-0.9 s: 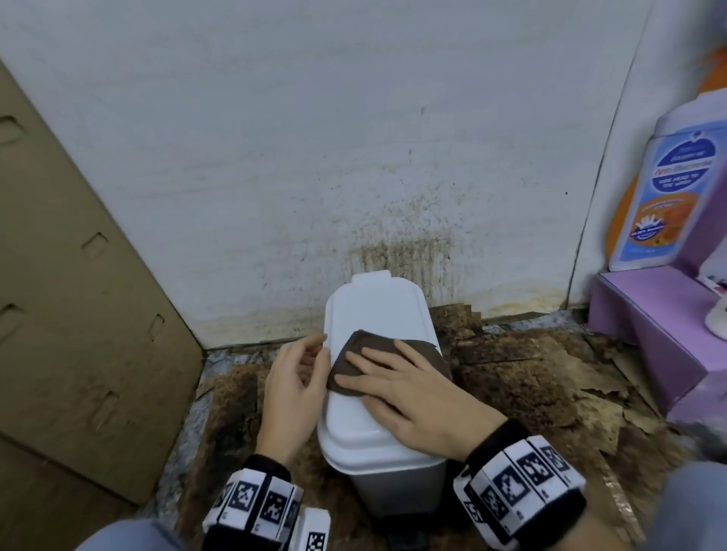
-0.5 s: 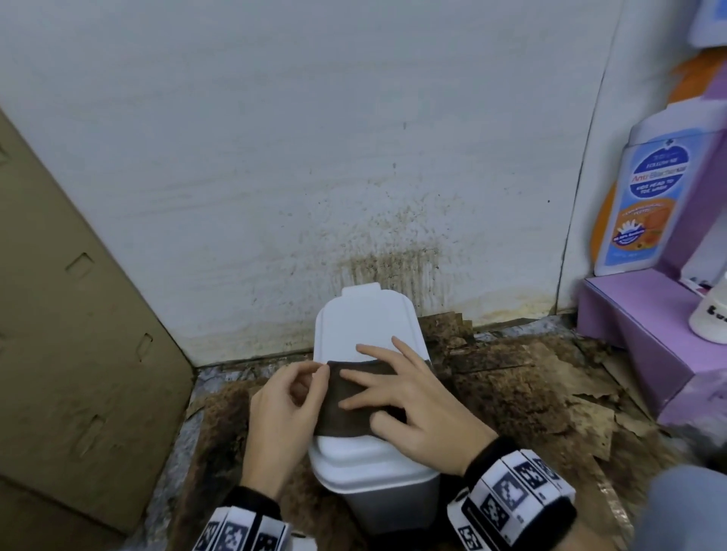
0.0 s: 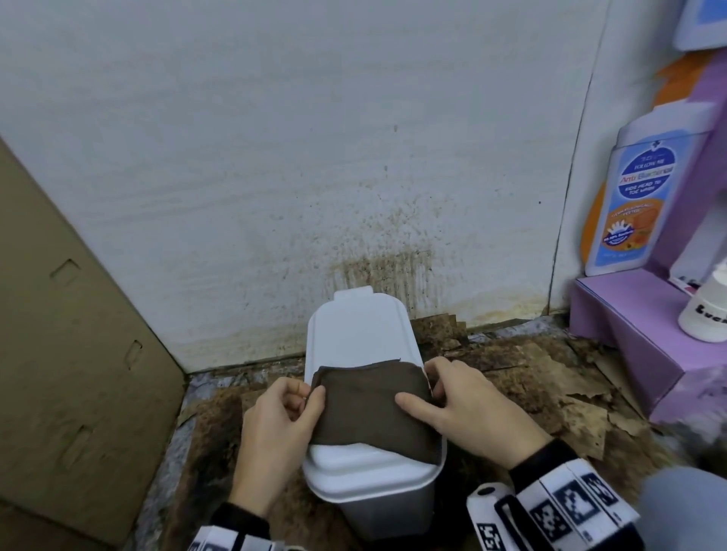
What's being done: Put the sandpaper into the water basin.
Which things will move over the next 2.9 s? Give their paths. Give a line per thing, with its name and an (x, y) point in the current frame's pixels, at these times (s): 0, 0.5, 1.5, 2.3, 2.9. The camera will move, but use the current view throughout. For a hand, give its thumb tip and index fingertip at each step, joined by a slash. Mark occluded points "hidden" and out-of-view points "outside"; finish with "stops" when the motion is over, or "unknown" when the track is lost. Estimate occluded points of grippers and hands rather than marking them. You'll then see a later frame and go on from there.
dark brown sandpaper sheet: (373, 407) (372, 405) (466, 337) outside outside
left hand: (319, 388)/(312, 401) (328, 394)/(304, 418) (401, 324)/(385, 355) outside outside
right hand: (396, 395)/(419, 384) (398, 380)/(419, 367) (510, 310)/(517, 340) outside outside

